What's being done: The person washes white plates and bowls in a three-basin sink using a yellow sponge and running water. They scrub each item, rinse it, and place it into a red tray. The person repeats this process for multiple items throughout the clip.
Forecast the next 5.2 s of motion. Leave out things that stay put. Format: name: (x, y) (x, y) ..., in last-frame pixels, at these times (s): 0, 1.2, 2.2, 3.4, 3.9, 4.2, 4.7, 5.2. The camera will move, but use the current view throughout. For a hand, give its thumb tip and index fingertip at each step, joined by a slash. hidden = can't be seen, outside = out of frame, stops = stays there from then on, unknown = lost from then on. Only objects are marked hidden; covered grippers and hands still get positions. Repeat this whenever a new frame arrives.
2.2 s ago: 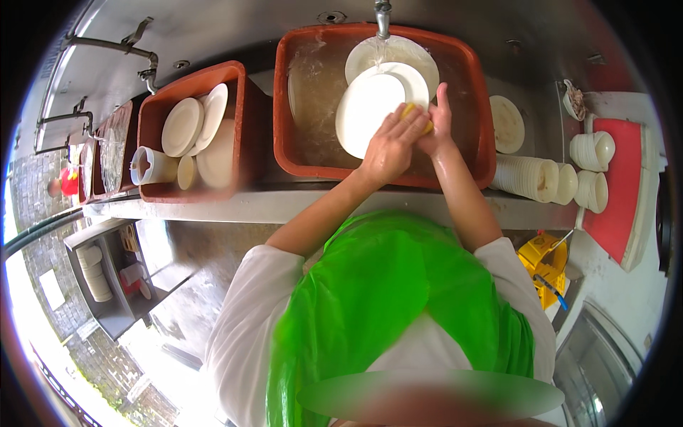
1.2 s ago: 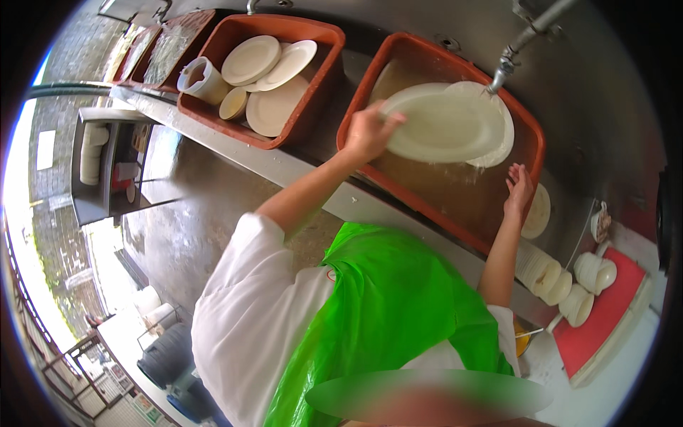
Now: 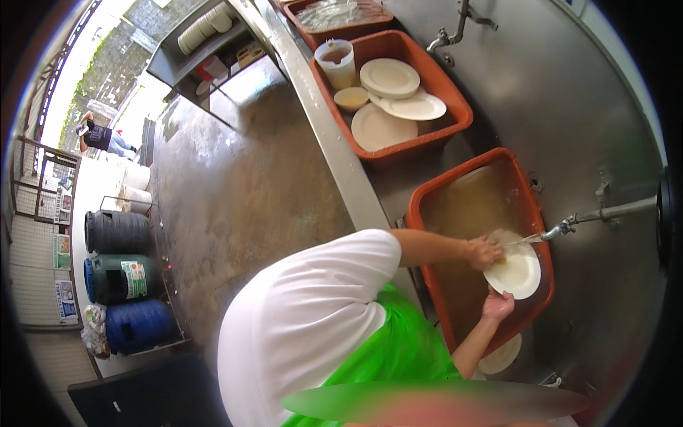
white plate: (512, 266) (482, 269) (484, 279) (486, 302) (492, 304) (458, 278) (479, 281) (487, 284)
yellow sponge: (498, 257) hidden hidden (502, 295) (500, 269) (500, 266) (498, 262) (497, 258)
left hand: (491, 265)/(500, 256) (506, 270)/(520, 258) (502, 250)/(511, 237) (496, 298)/(504, 300) (486, 292)/(504, 271) (512, 269)/(510, 243) (505, 270)/(509, 245) (478, 274)/(499, 266)
right hand: (507, 290)/(508, 274) (506, 292)/(495, 275) (517, 271)/(518, 275) (527, 288)/(518, 269) (528, 301)/(523, 278) (512, 280)/(502, 259) (519, 286)/(507, 268) (522, 288)/(512, 275)

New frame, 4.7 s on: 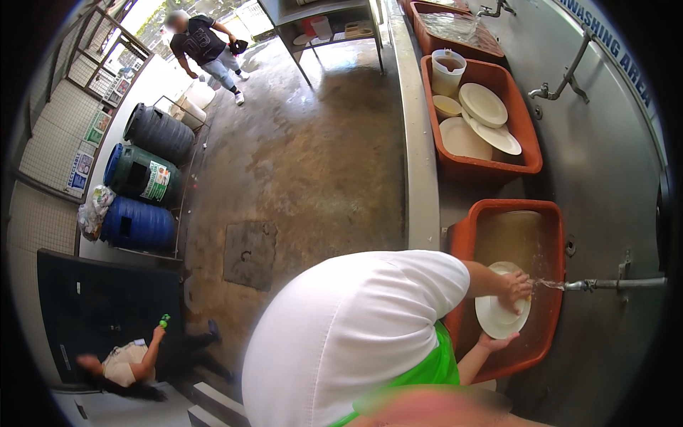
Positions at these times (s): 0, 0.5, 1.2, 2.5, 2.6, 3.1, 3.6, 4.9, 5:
white plate: (503, 302) (510, 309) (507, 318) (511, 325) (506, 317) (524, 295) (507, 302) (380, 253) (353, 242)
yellow sponge: (516, 301) (515, 298) (531, 281) hidden hidden hidden hidden hidden hidden
left hand: (516, 314)/(527, 293) (493, 306)/(514, 306) (519, 303)/(527, 284) (505, 311)/(519, 296) (506, 297)/(507, 279) (532, 281)/(540, 275) (511, 293)/(526, 290) (365, 246)/(378, 240) (341, 241)/(350, 234)
right hand: (521, 334)/(516, 315) (520, 340)/(516, 325) (523, 349)/(520, 326) (516, 361)/(517, 342) (514, 351)/(511, 336) (504, 331)/(504, 328) (501, 321)/(502, 316) (473, 305)/(481, 309) (484, 307)/(486, 311)

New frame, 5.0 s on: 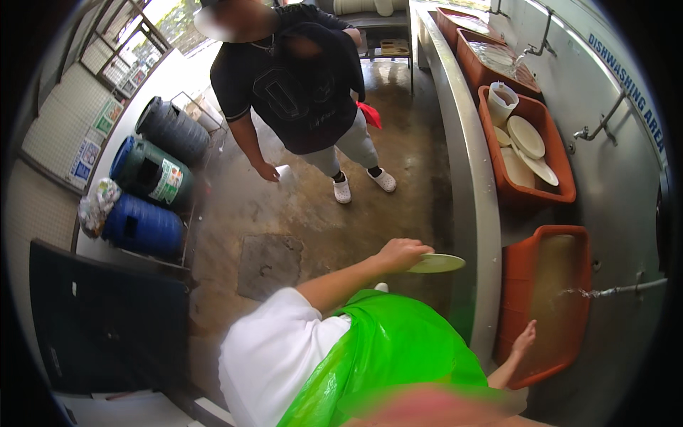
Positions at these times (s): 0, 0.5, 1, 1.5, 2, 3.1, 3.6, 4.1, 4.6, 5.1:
white plate: (432, 263) (333, 291) (361, 276) (364, 275) (363, 278) (367, 275) (355, 281) (361, 277) (390, 264) (378, 269)
left hand: (420, 261)/(430, 254) (331, 282)/(333, 279) (353, 273)/(357, 268) (358, 271)/(362, 265) (355, 276)/(360, 269) (358, 275)/(362, 268) (347, 280)/(351, 273) (352, 275)/(357, 268) (374, 264)/(381, 260) (372, 267)/(379, 263)

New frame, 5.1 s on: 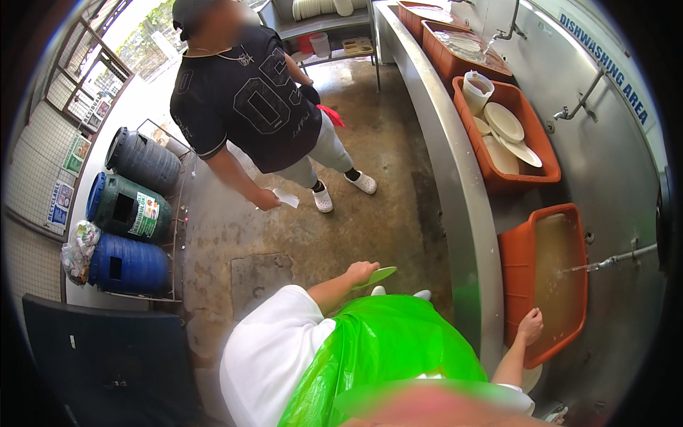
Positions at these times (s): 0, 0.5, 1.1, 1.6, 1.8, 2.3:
white plate: (376, 276) (364, 291) (360, 292) (433, 224) (477, 171) (515, 144)
yellow sponge: hidden hidden hidden hidden (447, 182) (510, 159)
left hand: (370, 275)/(375, 270) (363, 290)/(366, 285) (356, 289)/(362, 283) (417, 218)/(420, 206) (460, 169)/(456, 160) (511, 143)/(500, 139)

